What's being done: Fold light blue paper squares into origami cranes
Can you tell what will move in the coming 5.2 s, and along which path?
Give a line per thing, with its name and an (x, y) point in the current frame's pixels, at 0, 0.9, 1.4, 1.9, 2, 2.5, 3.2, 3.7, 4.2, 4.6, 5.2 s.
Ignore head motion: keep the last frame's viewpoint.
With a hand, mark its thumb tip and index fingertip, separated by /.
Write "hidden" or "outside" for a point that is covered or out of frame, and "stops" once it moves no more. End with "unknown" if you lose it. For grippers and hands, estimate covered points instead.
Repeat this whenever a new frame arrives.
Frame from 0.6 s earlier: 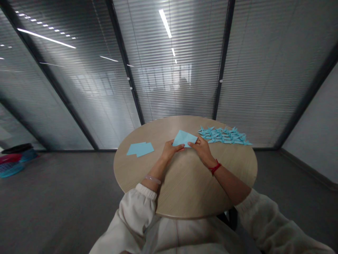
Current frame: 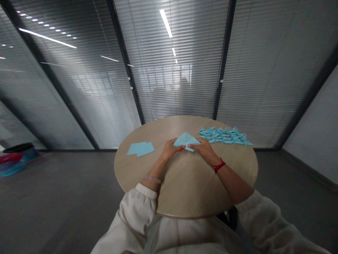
left hand: (187, 147)/(184, 145) (181, 139)/(180, 136) (178, 137)/(176, 137) (178, 136)/(177, 136) (178, 136)/(177, 136) (176, 136)/(176, 137) (175, 136)/(175, 138) (182, 138)/(181, 143) (184, 140)/(182, 146) (185, 141)/(183, 147) (187, 143)/(183, 149)

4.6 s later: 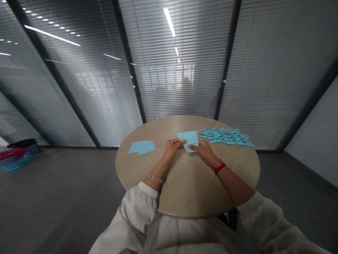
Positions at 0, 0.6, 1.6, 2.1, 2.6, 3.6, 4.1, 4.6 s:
folded light blue paper: (190, 140) (191, 140) (193, 137) (192, 139) (189, 142) (186, 145) (185, 148) (186, 143)
left hand: (187, 141)/(185, 146) (189, 143)/(185, 148) (191, 144)/(187, 153) (188, 141)/(185, 145) (184, 138)/(184, 142) (180, 136)/(180, 141) (178, 135)/(178, 141) (185, 139)/(183, 144)

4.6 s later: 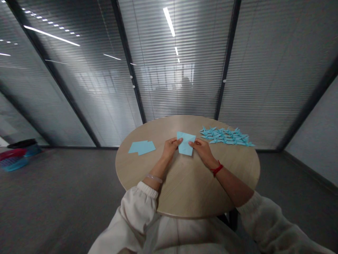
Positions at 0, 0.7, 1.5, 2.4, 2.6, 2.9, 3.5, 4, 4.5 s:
folded light blue paper: (186, 143) (184, 145) (181, 145) (184, 146) (184, 146) (184, 146) (184, 146) (185, 147) (184, 150)
left hand: (184, 139)/(183, 144) (182, 137)/(181, 144) (183, 138)/(182, 140) (188, 144)/(185, 138) stops
right hand: (189, 143)/(188, 142) (191, 142)/(187, 138) (189, 147)/(182, 142) (186, 145)/(187, 149) (187, 145)/(187, 149) (186, 145)/(187, 149) (186, 146)/(187, 149) (185, 149)/(186, 152) (184, 152)/(184, 154)

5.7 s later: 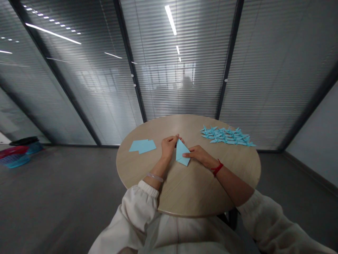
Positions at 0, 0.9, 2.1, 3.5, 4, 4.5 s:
left hand: (180, 134)/(182, 140) (186, 138)/(184, 143) (189, 143)/(182, 148) (186, 139)/(182, 141) (186, 140)/(181, 138) (181, 135)/(180, 139)
right hand: (183, 156)/(183, 158) (184, 154)/(184, 155) (187, 147)/(187, 150) (189, 146)/(190, 148) stops

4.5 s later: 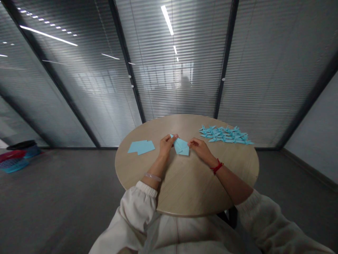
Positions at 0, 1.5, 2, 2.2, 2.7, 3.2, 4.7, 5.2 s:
folded light blue paper: (181, 146) (184, 146) (185, 144) (189, 143) (190, 143) (186, 143) (185, 138) (185, 137)
left hand: (179, 135)/(178, 139) (177, 133)/(178, 137) (175, 133)/(178, 135) (182, 138)/(181, 134) (185, 142)/(184, 137) (180, 137)/(179, 138) (182, 138)/(182, 141) (183, 143)/(183, 139)
right hand: (188, 144)/(188, 146) (191, 142)/(191, 144) (191, 140)/(191, 142) (194, 137)/(193, 139) (196, 135)/(193, 136) (192, 140)/(192, 136) (190, 144)/(193, 135) (194, 139)/(193, 133)

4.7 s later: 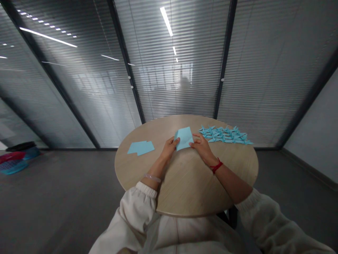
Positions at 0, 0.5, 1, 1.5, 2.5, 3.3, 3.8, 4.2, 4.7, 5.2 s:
left hand: (182, 139)/(182, 141) (183, 143)/(182, 140) (178, 137)/(180, 138) (180, 138)/(180, 135) (186, 142)/(181, 135) (184, 140)/(178, 133) (185, 142)/(181, 136) (179, 137)/(180, 138) stops
right hand: (189, 144)/(193, 135) (194, 139)/(193, 133) (186, 148)/(183, 146) (188, 142)/(189, 143) (189, 141)/(194, 134) (188, 142)/(189, 137) (188, 144)/(188, 142) stops

